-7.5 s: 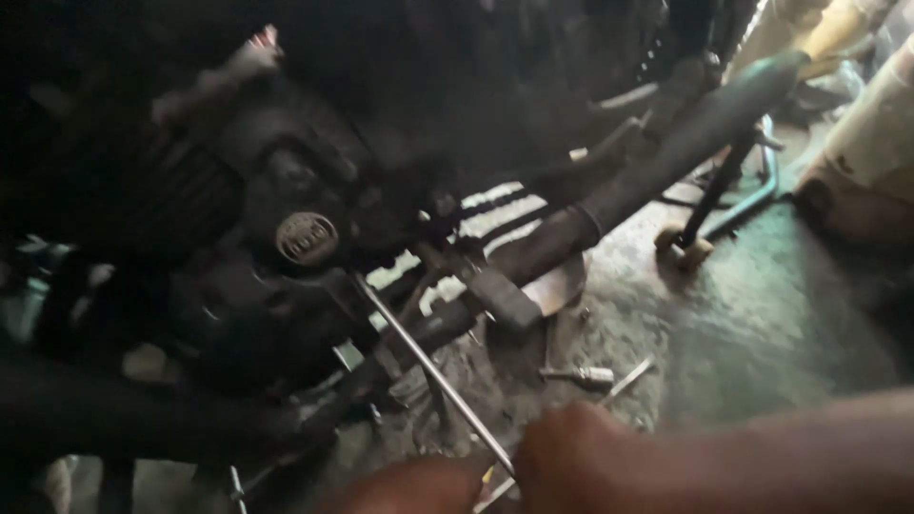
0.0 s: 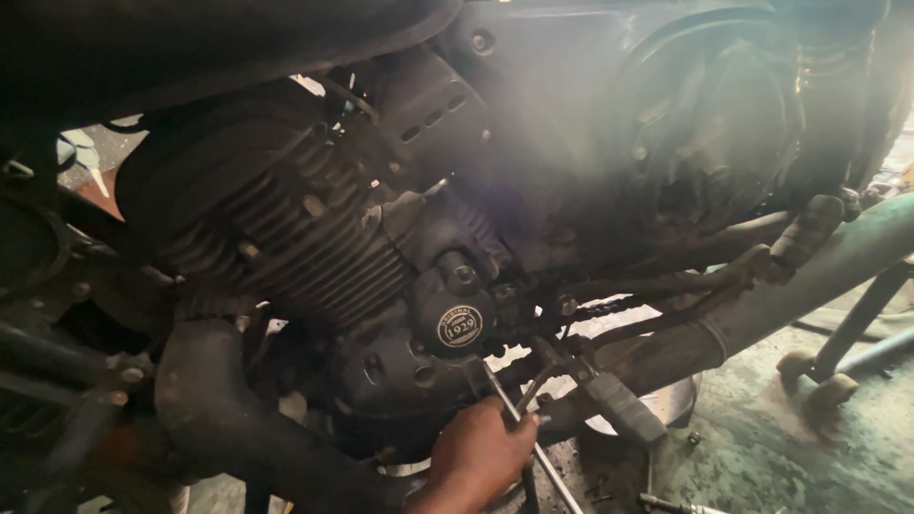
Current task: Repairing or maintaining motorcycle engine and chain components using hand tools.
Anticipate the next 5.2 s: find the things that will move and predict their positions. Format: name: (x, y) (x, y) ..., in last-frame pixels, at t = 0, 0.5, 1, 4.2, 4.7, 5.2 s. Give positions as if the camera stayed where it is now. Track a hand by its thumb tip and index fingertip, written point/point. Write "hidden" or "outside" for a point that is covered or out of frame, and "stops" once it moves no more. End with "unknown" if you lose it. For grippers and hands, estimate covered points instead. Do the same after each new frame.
long T-handle socket wrench: (537, 450) (560, 469) outside hidden hidden hidden
left hand: (535, 420)/(513, 428) (546, 433)/(517, 433) (520, 367)/(535, 357) (493, 376)/(500, 342) (497, 373)/(503, 339) (531, 420)/(524, 409)

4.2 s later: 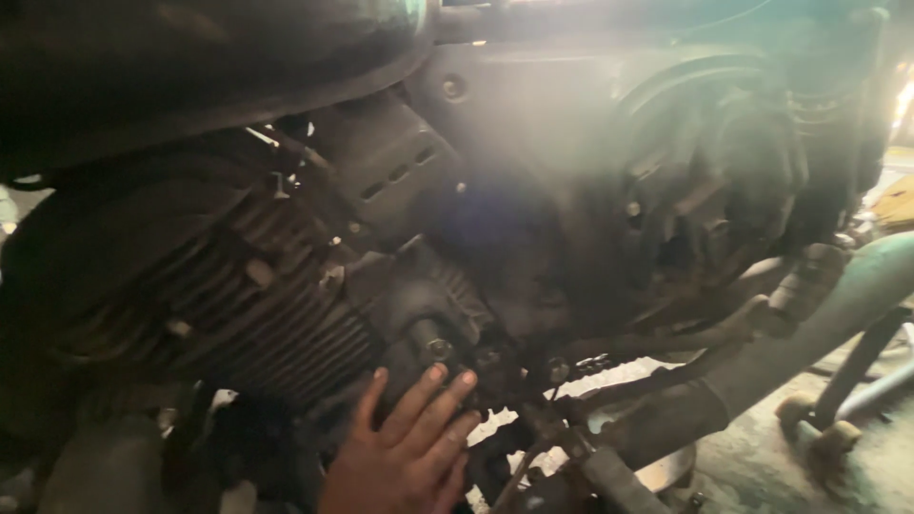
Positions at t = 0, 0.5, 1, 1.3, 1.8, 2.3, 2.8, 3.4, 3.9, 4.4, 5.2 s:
left hand: (462, 458)/(468, 419) (466, 455)/(471, 416) (506, 498)/(499, 485) (509, 501)/(497, 495) (502, 489)/(497, 480) (498, 491)/(492, 480) (496, 482)/(497, 467) (504, 498)/(493, 488) (509, 505)/(495, 499) stops

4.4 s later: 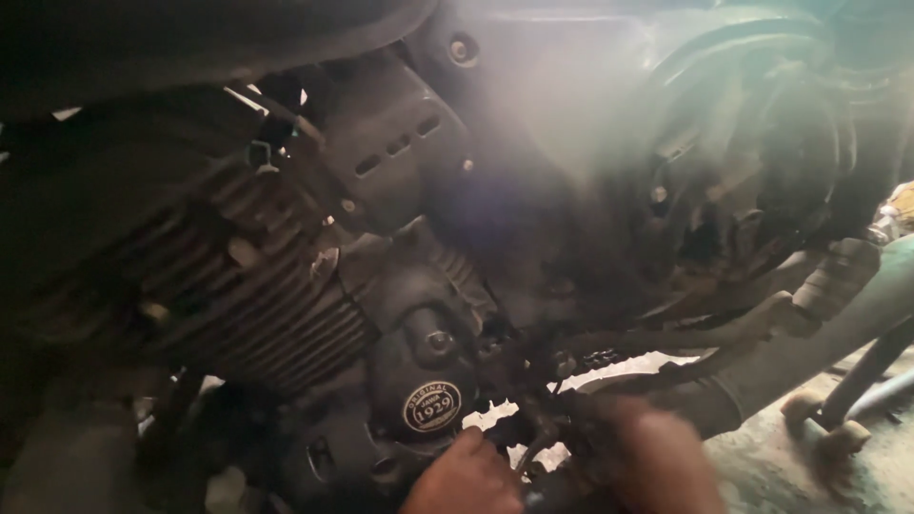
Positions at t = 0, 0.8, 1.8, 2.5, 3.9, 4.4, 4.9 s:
right hand: (597, 440)/(590, 392) (600, 435)/(583, 401) (600, 383)/(602, 375) (621, 388)/(616, 377) (607, 402)/(608, 388) (619, 382)/(618, 374) (611, 399)/(613, 378)

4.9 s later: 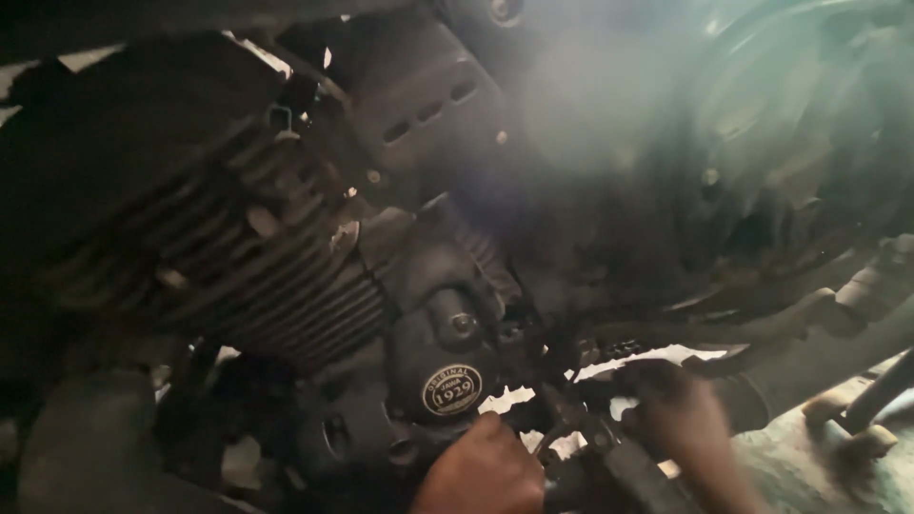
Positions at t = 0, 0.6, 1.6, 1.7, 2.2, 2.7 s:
left hand: (529, 494)/(510, 483) (509, 466)/(506, 458) (515, 480)/(501, 481) (517, 477)/(502, 482) (518, 484)/(501, 484) (521, 495)/(502, 493)
right hand: (643, 390)/(645, 368) (631, 394)/(623, 377) (608, 391)/(605, 384) (612, 397)/(609, 386) (633, 421)/(606, 386) (618, 414)/(611, 393)

